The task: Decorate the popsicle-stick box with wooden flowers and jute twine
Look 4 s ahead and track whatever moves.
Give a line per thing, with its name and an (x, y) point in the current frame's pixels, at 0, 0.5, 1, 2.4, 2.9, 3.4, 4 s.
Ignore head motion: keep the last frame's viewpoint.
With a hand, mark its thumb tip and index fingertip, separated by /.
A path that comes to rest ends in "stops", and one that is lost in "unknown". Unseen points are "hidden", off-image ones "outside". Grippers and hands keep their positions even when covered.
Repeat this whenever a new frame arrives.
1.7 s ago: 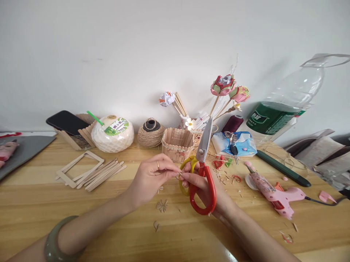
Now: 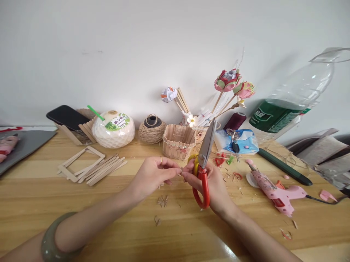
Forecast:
red and yellow scissors: (202, 169) (195, 167) (187, 181) (186, 180) stops
short popsicle stick piece: (181, 172) (176, 159) (172, 151) stops
left hand: (181, 170)/(181, 171) (177, 159)/(174, 161) (171, 150)/(170, 152) (170, 151)/(168, 154) (170, 151)/(167, 154) (169, 149)/(169, 152) (171, 152)/(170, 155)
right hand: (177, 175)/(188, 172) (179, 174)/(184, 175) (172, 187)/(177, 186) (169, 184)/(185, 187) (168, 183)/(186, 188) (170, 181)/(186, 186) (171, 184)/(183, 187)

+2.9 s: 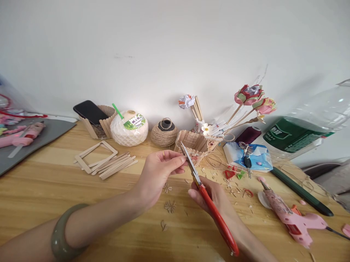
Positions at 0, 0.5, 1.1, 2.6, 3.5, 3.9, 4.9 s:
red and yellow scissors: (201, 188) (201, 187) (202, 188) (201, 187) (211, 187) (209, 186) (206, 181)
short popsicle stick piece: (185, 159) (184, 157) (184, 159) (163, 178) stops
small wooden petal: hidden hidden hidden (186, 160) (164, 191) (164, 188) (162, 184)
left hand: (188, 157)/(184, 160) (187, 156)/(186, 158) (188, 159)/(186, 161) (187, 159)/(185, 162) (161, 195)/(162, 196) (161, 191)/(165, 191) (161, 184)/(159, 183)
right hand: (183, 189)/(198, 197) (183, 188)/(198, 195) (186, 191)/(195, 196) (184, 187)/(204, 196) (212, 192)/(214, 190) (216, 192)/(223, 190) (169, 193)/(172, 199)

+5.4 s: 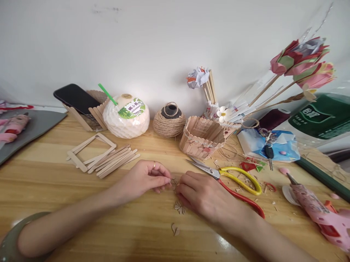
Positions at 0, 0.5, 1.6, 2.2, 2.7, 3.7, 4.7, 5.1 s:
small wooden petal: (171, 182) (171, 184) (168, 185) (169, 187) (167, 189) (169, 193) stops
left hand: (171, 181)/(170, 181) (172, 183)/(171, 182) (160, 183)/(167, 187) (165, 187)/(166, 190) (165, 188)/(166, 193) (166, 190)/(164, 192) (163, 178)/(160, 185) (161, 183)/(160, 189)
right hand: (179, 193)/(181, 198) (180, 191)/(181, 195) (189, 192)/(191, 198) (184, 188)/(183, 194) (178, 190)/(179, 197) (178, 190)/(177, 196) (178, 190)/(177, 197) (176, 193)/(176, 200)

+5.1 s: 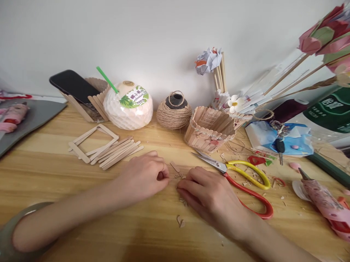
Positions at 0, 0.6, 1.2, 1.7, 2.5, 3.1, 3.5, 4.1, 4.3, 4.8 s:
left hand: (166, 176)/(165, 181) (166, 177)/(167, 182) (168, 182)/(169, 186) (167, 182)/(170, 185) (168, 173)/(172, 178) (169, 174)/(172, 179) (173, 173)/(176, 177) (172, 169)/(177, 173) stops
right hand: (182, 186)/(182, 193) (182, 186)/(182, 193) (180, 186)/(180, 192) (185, 182)/(182, 187) (191, 177)/(190, 183) (189, 178)/(187, 181) (189, 178)/(185, 180) (193, 178)/(188, 182) (192, 179)/(190, 184) (191, 178)/(189, 185)

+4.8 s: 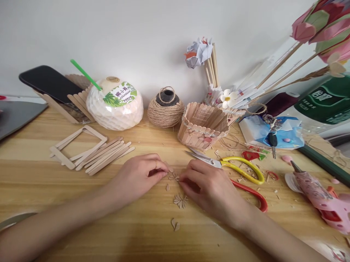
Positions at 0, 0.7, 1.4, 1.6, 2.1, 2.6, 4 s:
short popsicle stick piece: (168, 167) (169, 166) (152, 146) hidden hidden hidden (150, 154)
left hand: (164, 171)/(170, 175) (161, 161)/(164, 165) (146, 146)/(151, 148) (146, 149)/(153, 150) (147, 153)/(153, 153) (146, 154)/(153, 153) (144, 164)/(150, 163)
right hand: (184, 178)/(183, 185) (190, 169)/(189, 173) (210, 154)/(203, 156) (212, 162)/(201, 161) (201, 210)/(185, 187) (244, 240)/(223, 218) (204, 171)/(207, 178)

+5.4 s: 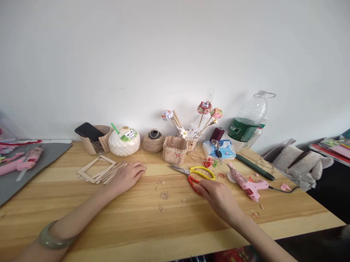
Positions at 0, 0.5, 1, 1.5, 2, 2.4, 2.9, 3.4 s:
popsicle-stick box with wooden flower: (174, 150) (174, 150) (173, 148) (181, 189) (176, 235) (166, 249) (167, 247) (157, 223)
left hand: (143, 171)/(146, 172) (143, 171)/(146, 172) (142, 171)/(146, 172) (142, 164)/(146, 166) (173, 224)/(173, 215) (163, 237)/(164, 234) (159, 249)/(165, 231) (150, 222)/(154, 216)
right hand: (197, 183)/(199, 193) (189, 160)/(184, 154) (179, 150)/(179, 146) (188, 173)/(184, 174) (181, 202)/(179, 210) (185, 203)/(181, 204) (188, 223)/(180, 205) (185, 201)/(179, 189)

